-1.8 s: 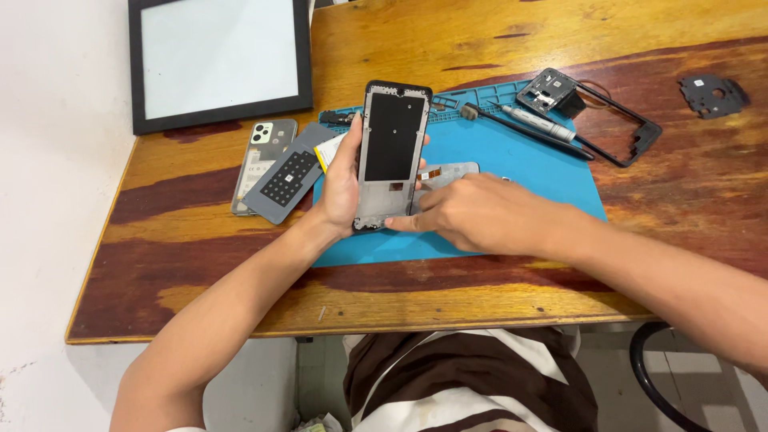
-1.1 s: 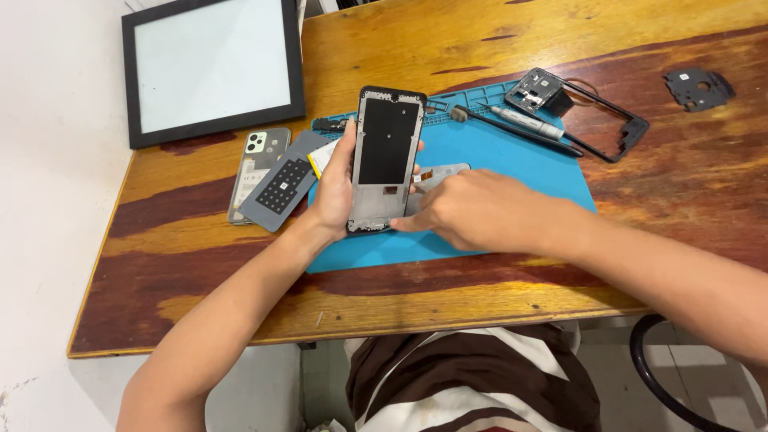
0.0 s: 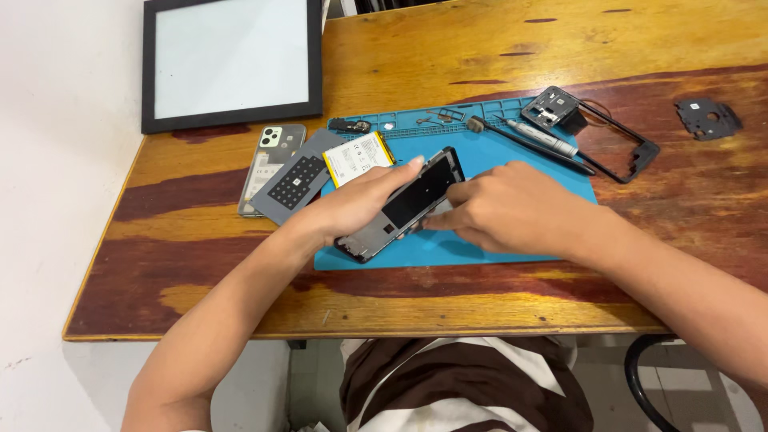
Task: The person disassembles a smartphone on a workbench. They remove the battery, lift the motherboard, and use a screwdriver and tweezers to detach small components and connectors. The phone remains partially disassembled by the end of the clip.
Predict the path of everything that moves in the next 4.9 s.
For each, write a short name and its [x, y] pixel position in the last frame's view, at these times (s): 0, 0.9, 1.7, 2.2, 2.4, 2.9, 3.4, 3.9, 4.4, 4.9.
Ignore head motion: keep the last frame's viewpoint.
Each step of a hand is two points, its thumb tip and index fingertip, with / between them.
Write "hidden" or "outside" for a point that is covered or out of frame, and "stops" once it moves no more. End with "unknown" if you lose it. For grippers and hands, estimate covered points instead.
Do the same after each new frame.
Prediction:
flat metal pry tool: hidden [500, 168] [502, 169] [453, 200] hidden hidden hidden hidden [412, 232] [410, 239]
left hand: [416, 158]/[421, 214] [423, 157]/[428, 217] [425, 160]/[424, 221] [426, 160]/[425, 216] [425, 160]/[426, 216] [429, 161]/[428, 217] [425, 161]/[426, 211] [427, 160]/[433, 208] [422, 160]/[429, 206] [427, 164]/[436, 197]
right hand: [468, 234]/[423, 225] [493, 185]/[512, 159] [491, 190]/[507, 162] [463, 204]/[487, 195] [460, 206]/[481, 197] [458, 212]/[466, 200] [447, 217]/[460, 208] [436, 234]/[439, 223] [440, 231]/[446, 227] [421, 246]/[433, 233]

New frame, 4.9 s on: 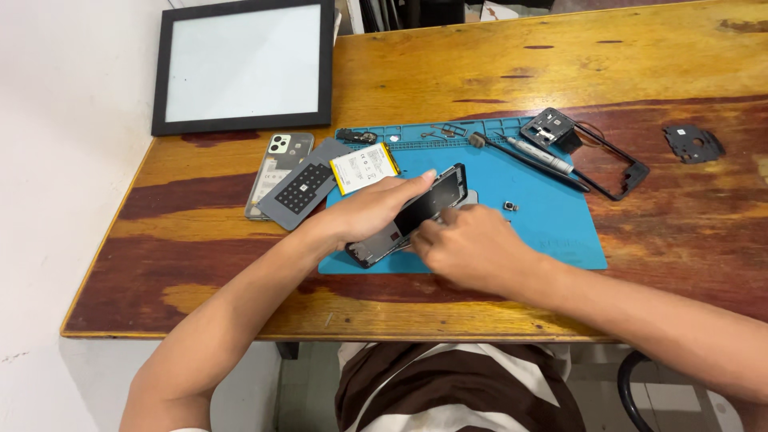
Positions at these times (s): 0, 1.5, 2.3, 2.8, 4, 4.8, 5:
phone chassis with black and silver plate: [409, 216] [406, 214] [409, 210] [408, 212] [391, 161] [403, 178] [402, 176]
flat metal pry tool: [410, 246] [473, 184] [469, 179] [472, 168] [495, 182] stops
small black cleaning brush: [528, 161] [528, 161] [528, 161] [528, 161] [515, 137] [499, 104] [483, 125]
left hand: [432, 174]/[437, 207] [426, 165]/[431, 217] [427, 163]/[438, 215] [425, 164]/[431, 216] [358, 111]/[421, 119] [379, 129]/[433, 138] [375, 129]/[432, 138]
right hand: [421, 252]/[433, 241] [475, 161]/[491, 174] [467, 162]/[485, 173] [468, 158]/[490, 160] [503, 142]/[510, 131] [503, 123]/[472, 108] [499, 147]/[456, 128]

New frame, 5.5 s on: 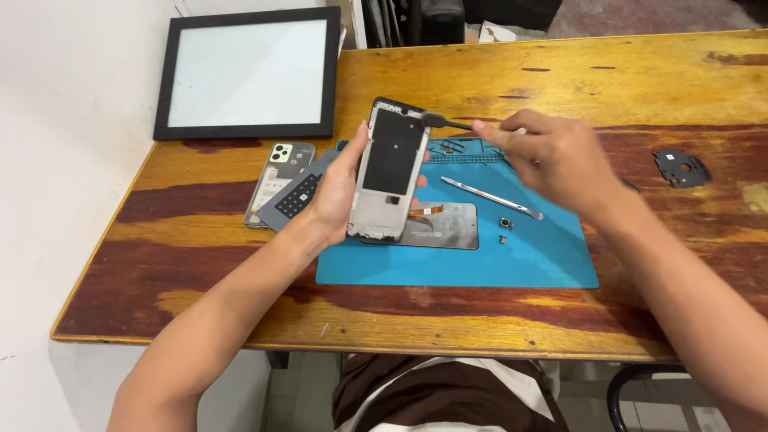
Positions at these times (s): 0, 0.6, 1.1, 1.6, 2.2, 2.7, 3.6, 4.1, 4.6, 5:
phone chassis with black and silver plate: [389, 170] [383, 164] [379, 165] [366, 156] [359, 154] [380, 153] [372, 195] [392, 226] stops
small black cleaning brush: [494, 132] [476, 128] [476, 147] [470, 172] [458, 213] [493, 179] stops
phone motherboard: hidden hidden hidden hidden hidden hidden [413, 180] [439, 225] stops
left hand: [362, 125]/[419, 137] [350, 119]/[413, 127] [346, 124]/[401, 124] [324, 114]/[389, 112] [313, 114]/[385, 112] [368, 124]/[397, 151] [413, 219]/[397, 154] [426, 271]/[427, 195] [429, 268]/[434, 226] [424, 260]/[436, 228]
right hand: [502, 145]/[472, 130] [481, 147]/[464, 118] [480, 163]/[451, 142] [469, 186]/[435, 171] [451, 226]/[414, 217] [482, 191]/[480, 174] [458, 218]/[449, 173] [462, 259]/[438, 191] [504, 169]/[494, 165] [495, 189]/[490, 168]

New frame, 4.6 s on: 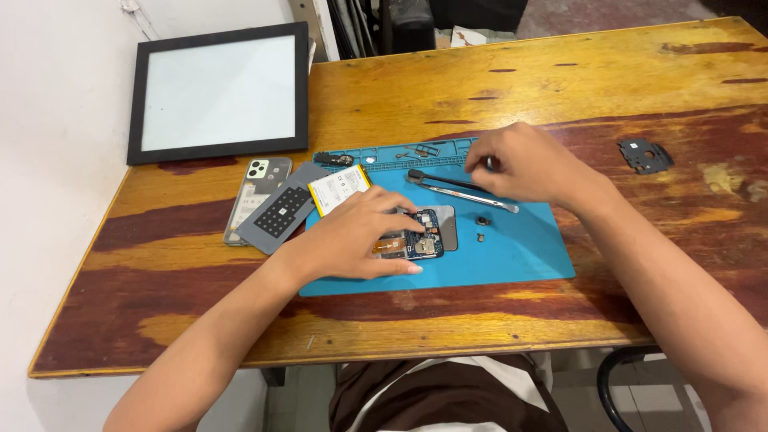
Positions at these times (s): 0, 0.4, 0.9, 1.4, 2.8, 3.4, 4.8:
phone chassis with black and silver plate: [379, 238] [378, 238] [376, 241] [363, 248] [365, 249] [366, 249] [372, 256]
flat metal pry tool: [469, 198] [469, 198] [472, 191] [452, 187] [454, 207] [439, 197] [443, 215]
phone motherboard: [424, 234] [425, 235] [414, 225] [391, 213] [389, 213] [390, 213] [386, 218]
phone display panel with silver back: [446, 228] [446, 228] [446, 228] [415, 224] stops
left hand: [414, 275]/[417, 233] [409, 268]/[419, 236] [402, 220]/[394, 231] [382, 215]/[379, 208] [394, 232]/[392, 213] [393, 232]/[391, 214] [396, 239]/[387, 216]
right hand: [481, 174]/[471, 171] [474, 194]/[468, 173] [471, 203]/[472, 190] [456, 199]/[454, 190] [453, 211]/[447, 205] [432, 209]/[425, 196] [448, 219]/[439, 213]

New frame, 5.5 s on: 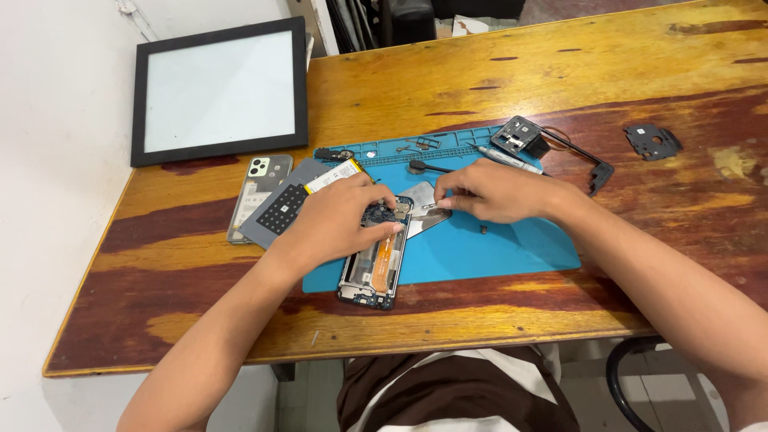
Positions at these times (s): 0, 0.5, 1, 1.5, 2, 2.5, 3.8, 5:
flat metal pry tool: [444, 205] [438, 205] [433, 201] [423, 203] [445, 223] [453, 194] [446, 207] [460, 208]
phone motherboard: [389, 212] [388, 212] [387, 213] [386, 213] [389, 214] [391, 210] [382, 172] [372, 159]
left hand: [399, 233]/[389, 210] [399, 233]/[388, 211] [398, 233]/[388, 210] [397, 232]/[385, 208] [394, 236]/[389, 206] [400, 230]/[392, 194] [373, 169]/[375, 160] [376, 170]/[376, 148]
right hand: [444, 206]/[441, 207] [443, 209]/[442, 207] [432, 212]/[422, 194] [415, 212]/[418, 205] [438, 238]/[441, 233] [445, 205]/[447, 193] [451, 205]/[451, 194] [444, 170]/[447, 159]

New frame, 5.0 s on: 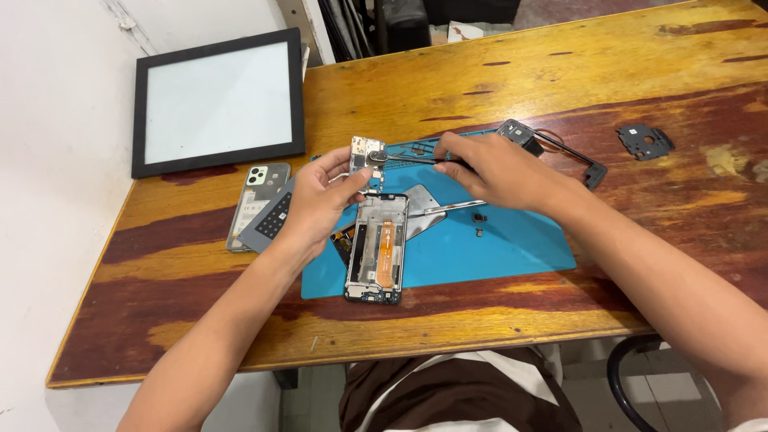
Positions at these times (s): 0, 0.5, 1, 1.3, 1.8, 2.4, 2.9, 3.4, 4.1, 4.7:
small black cleaning brush: [434, 162] [428, 158] [439, 154] [438, 145] [429, 173] [420, 180] [424, 180] [420, 189] stops
phone motherboard: [367, 161] [373, 160] [370, 155] [373, 158] [369, 156] [362, 159] [368, 158] [358, 154] [377, 173] [362, 160]
left hand: [371, 171]/[371, 150] [374, 176]/[374, 153] [371, 169]/[372, 148] [374, 172]/[376, 154] [370, 172]/[371, 147] [376, 169]/[377, 154] [376, 171]/[376, 150] [365, 161]/[359, 136] [361, 161]/[382, 164] [362, 161]/[366, 146]
right hand: [439, 170]/[441, 159] [432, 167]/[445, 160] [430, 162]/[445, 155] [439, 144]/[461, 164] [421, 175]/[448, 198] [416, 183]/[438, 194] [418, 183]/[441, 192] [407, 189]/[428, 193] [406, 192]/[424, 195] [406, 190]/[423, 197]

